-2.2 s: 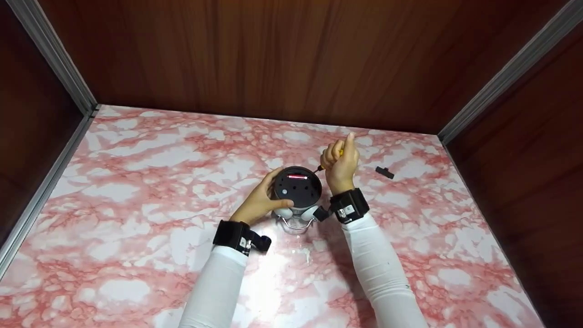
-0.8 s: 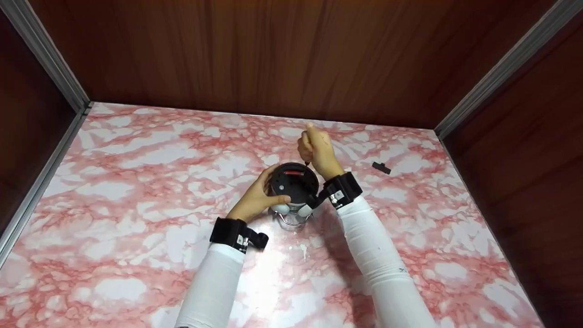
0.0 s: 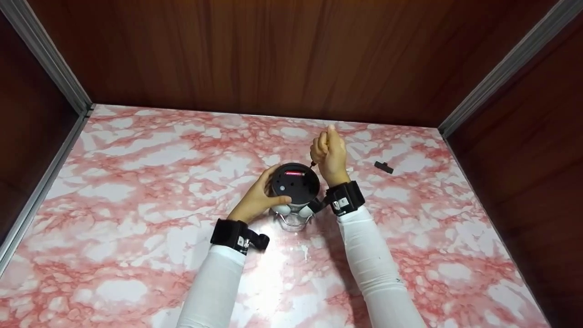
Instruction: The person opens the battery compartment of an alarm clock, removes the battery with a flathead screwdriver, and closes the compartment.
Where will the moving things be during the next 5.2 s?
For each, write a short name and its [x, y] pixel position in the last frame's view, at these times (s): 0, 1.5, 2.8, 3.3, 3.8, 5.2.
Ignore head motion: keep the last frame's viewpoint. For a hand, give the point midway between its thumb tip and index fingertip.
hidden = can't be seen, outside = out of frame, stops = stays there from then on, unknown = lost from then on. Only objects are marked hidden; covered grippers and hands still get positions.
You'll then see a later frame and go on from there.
yellow-handled screwdriver: [319, 157] [337, 164] [336, 164] [336, 164] [336, 163] [344, 161]
right hand: [335, 137] [365, 152] [367, 152] [366, 151] [366, 152] [376, 152]

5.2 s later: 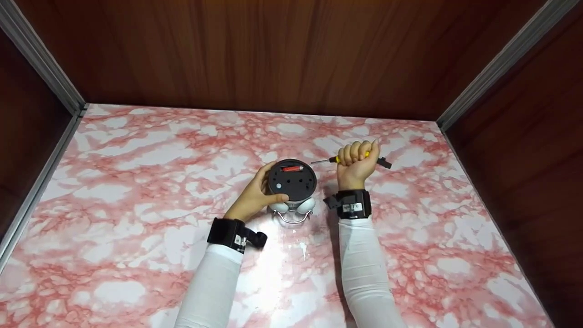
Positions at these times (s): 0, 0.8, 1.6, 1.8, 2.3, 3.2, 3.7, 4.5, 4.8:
yellow-handled screwdriver: [342, 158] [349, 153] [337, 144] [334, 141] [333, 144] stops
right hand: [373, 147] [379, 143] [346, 134] [336, 142] [327, 145] [320, 149] [322, 149] stops

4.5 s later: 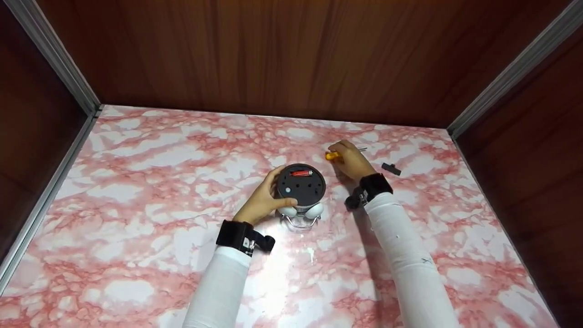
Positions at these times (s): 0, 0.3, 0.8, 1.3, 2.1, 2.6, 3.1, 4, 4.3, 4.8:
twin-bell alarm clock with black back: [301, 188] [301, 188] [300, 189] [301, 188] [301, 188] [300, 200] [301, 196] [301, 189] stops
red battery: [302, 173] [302, 173] [302, 173] [302, 173] [299, 173] [294, 186] [292, 183] [290, 180] stops
right hand: [334, 153] [336, 154] [329, 171] [316, 187] [316, 185] [315, 194] [321, 190] [327, 181] [324, 176] [303, 172]

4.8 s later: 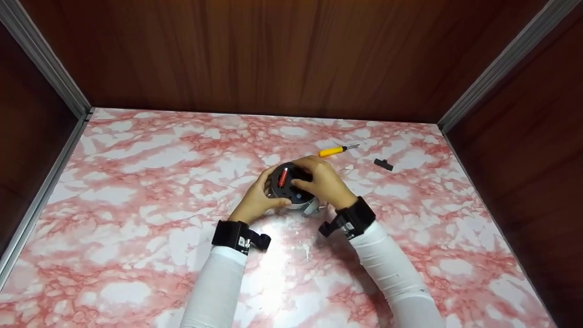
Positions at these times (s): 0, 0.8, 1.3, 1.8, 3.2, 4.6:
red battery: [283, 178] [283, 177] [284, 178] [285, 180] [307, 167] [353, 161]
right hand: [296, 170] [285, 175] [287, 179] [287, 180] [308, 165] [353, 157]

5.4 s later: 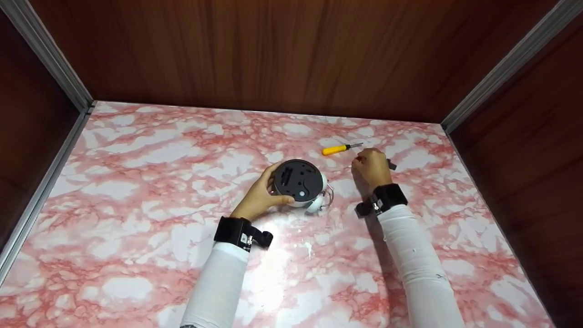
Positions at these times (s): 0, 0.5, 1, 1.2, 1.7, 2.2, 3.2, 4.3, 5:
right hand: [360, 157] [360, 158] [360, 157] [361, 157] [361, 158] [361, 157] [321, 167] [311, 174] [306, 182]

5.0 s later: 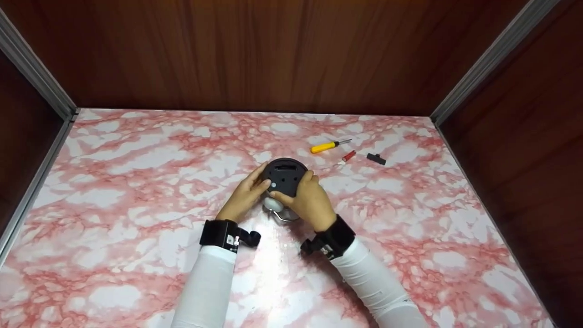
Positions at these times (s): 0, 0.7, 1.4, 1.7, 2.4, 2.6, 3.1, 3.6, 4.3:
right hand: [294, 181] [294, 180] [308, 172] [332, 156] [367, 149] [370, 152] [375, 156] [376, 160] [378, 161]

